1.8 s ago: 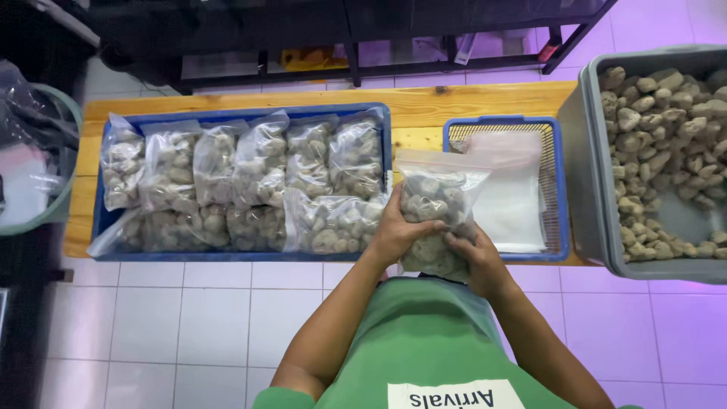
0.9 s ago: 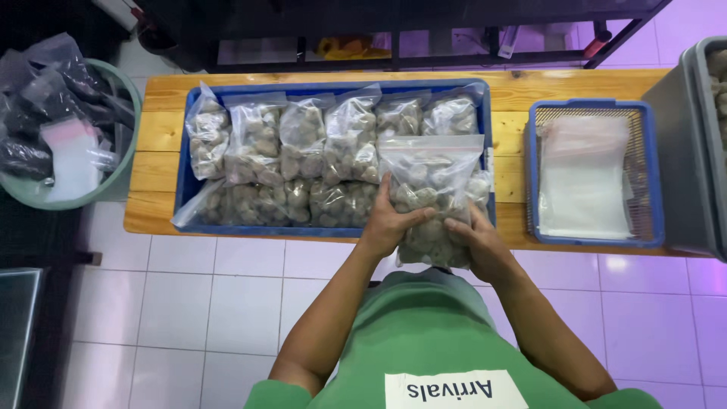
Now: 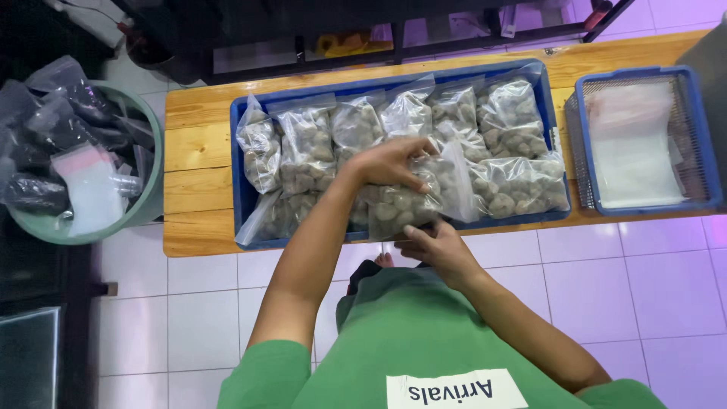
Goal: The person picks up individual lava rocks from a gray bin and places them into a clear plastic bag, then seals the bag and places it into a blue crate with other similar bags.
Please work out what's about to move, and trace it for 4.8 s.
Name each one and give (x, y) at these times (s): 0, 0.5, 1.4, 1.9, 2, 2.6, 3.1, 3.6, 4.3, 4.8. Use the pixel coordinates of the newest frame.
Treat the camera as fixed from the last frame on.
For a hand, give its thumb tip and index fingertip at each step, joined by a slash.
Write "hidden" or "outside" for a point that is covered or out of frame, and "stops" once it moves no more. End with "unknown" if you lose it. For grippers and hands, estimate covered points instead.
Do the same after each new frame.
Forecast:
left hand: (428, 192)/(435, 154) (419, 203)/(414, 162) (413, 195)/(406, 170) (415, 195)/(408, 170) (415, 196)/(409, 169) (561, 187)/(566, 166) (714, 174)/(726, 152) outside (626, 164)/(625, 163) (616, 163)/(620, 153)
right hand: (403, 227)/(407, 219) (430, 213)/(440, 169) (415, 201)/(424, 164) (415, 199)/(425, 164) (417, 200)/(425, 163) (566, 191)/(566, 157) outside/(724, 142) outside outside outside/(722, 144)

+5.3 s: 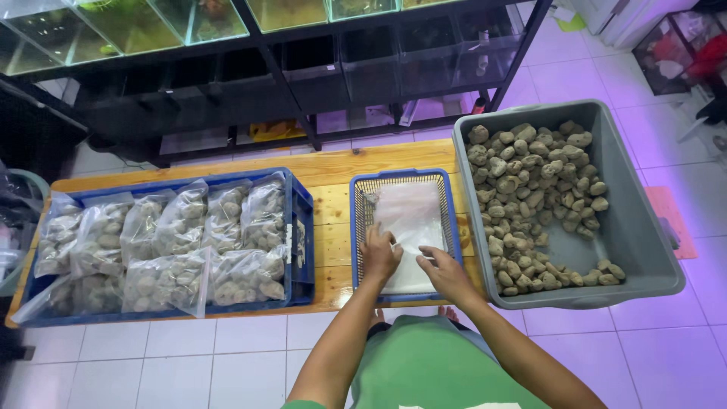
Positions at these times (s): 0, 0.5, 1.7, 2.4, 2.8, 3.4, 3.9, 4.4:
clear plastic zip bag: (408, 232) (409, 236) (494, 263) (525, 248) (632, 241) (708, 220) (632, 228) (627, 231)
left hand: (399, 247)/(391, 245) (406, 254)/(399, 239) (463, 286)/(461, 289) (510, 293)/(515, 242) (555, 276)/(554, 229) (577, 256)/(517, 202) (551, 264)/(498, 203) (547, 262)/(495, 203)
right hand: (418, 256)/(419, 249) (422, 241)/(423, 241) (461, 251)/(456, 248) (493, 291)/(482, 267) (551, 272)/(547, 259) (544, 245)/(535, 234) (513, 262)/(514, 246) (513, 292)/(489, 254)

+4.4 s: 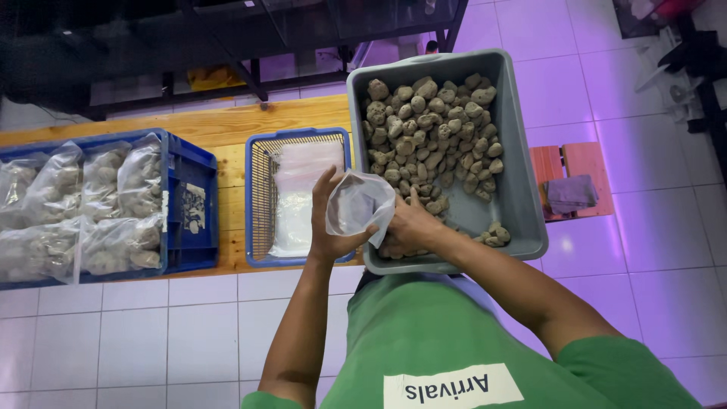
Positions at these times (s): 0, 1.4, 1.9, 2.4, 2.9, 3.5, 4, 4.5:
clear plastic zip bag: (360, 206) (364, 218) (388, 224) (404, 226) (393, 226) (403, 222) (403, 228) (401, 220)
left hand: (376, 227)/(325, 166) (380, 241)/(330, 179) (401, 246)/(361, 190) (419, 254)/(378, 190) (411, 248)/(362, 191) (423, 243)/(379, 188) (404, 230)/(383, 201) (377, 222)/(373, 219)
right hand: (385, 252)/(368, 214) (390, 255)/(384, 243) (443, 230)/(436, 217) (450, 178)/(440, 174) (438, 223)/(429, 207) (419, 199)/(416, 186) (415, 203)/(425, 189) (422, 204)/(414, 190)

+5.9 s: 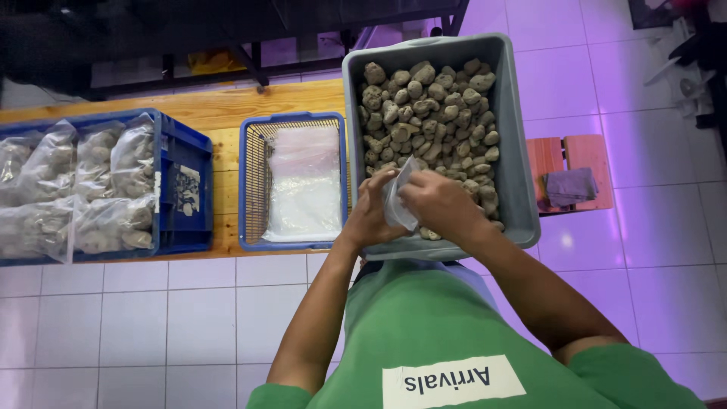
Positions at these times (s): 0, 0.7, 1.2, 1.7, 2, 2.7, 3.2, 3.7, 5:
left hand: (415, 230)/(394, 175) (411, 229)/(370, 170) (415, 229)/(385, 188) (415, 235)/(380, 176) (412, 234)/(379, 176) (409, 230)/(377, 175) (410, 231)/(379, 179) (406, 227)/(372, 173) (407, 226)/(371, 174)
right hand: (405, 199)/(404, 196) (424, 166)/(424, 162) (441, 175)/(442, 155) (402, 192)/(393, 191) (429, 177)/(426, 169) (414, 179)/(414, 170) (430, 208)/(420, 195) (413, 184)/(412, 167) (418, 161)/(413, 150)

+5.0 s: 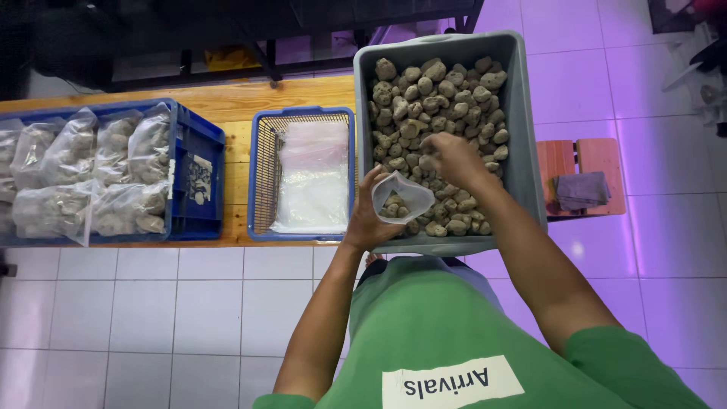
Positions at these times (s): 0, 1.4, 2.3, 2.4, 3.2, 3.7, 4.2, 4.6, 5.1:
gray-brown lava rock: hidden hidden (447, 167) (425, 165) hidden hidden hidden hidden hidden
right hand: (428, 156)/(423, 146) (459, 186)/(445, 171) (448, 169)/(445, 155) (433, 190)/(430, 172) (442, 208)/(435, 206) (429, 183)/(416, 167) (482, 181)/(479, 174) (476, 189)/(474, 173) (442, 160)/(441, 154)

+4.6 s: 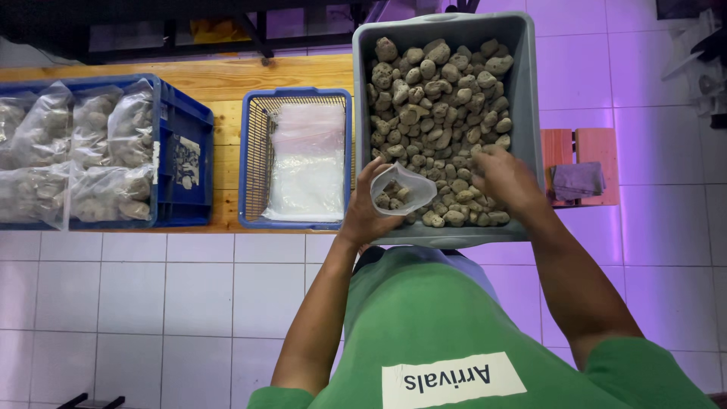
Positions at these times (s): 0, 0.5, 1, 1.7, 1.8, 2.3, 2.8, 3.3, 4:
gray-brown lava rock: hidden hidden hidden (439, 158) (417, 168) hidden hidden hidden hidden
left hand: (409, 211)/(378, 157) (409, 213)/(378, 159) (407, 213)/(379, 158) (408, 215)/(380, 158) (409, 214)/(380, 157) (414, 219)/(384, 158) (387, 188)/(382, 199) (379, 188)/(368, 198) (378, 196)/(363, 204)
right hand: (476, 179)/(474, 162) (443, 150)/(442, 142) (455, 189)/(457, 190) (444, 184)/(441, 168) (424, 201)/(421, 182) (432, 176)/(425, 159) (456, 142)/(456, 139) (457, 171)/(458, 166) (456, 167)/(462, 171)

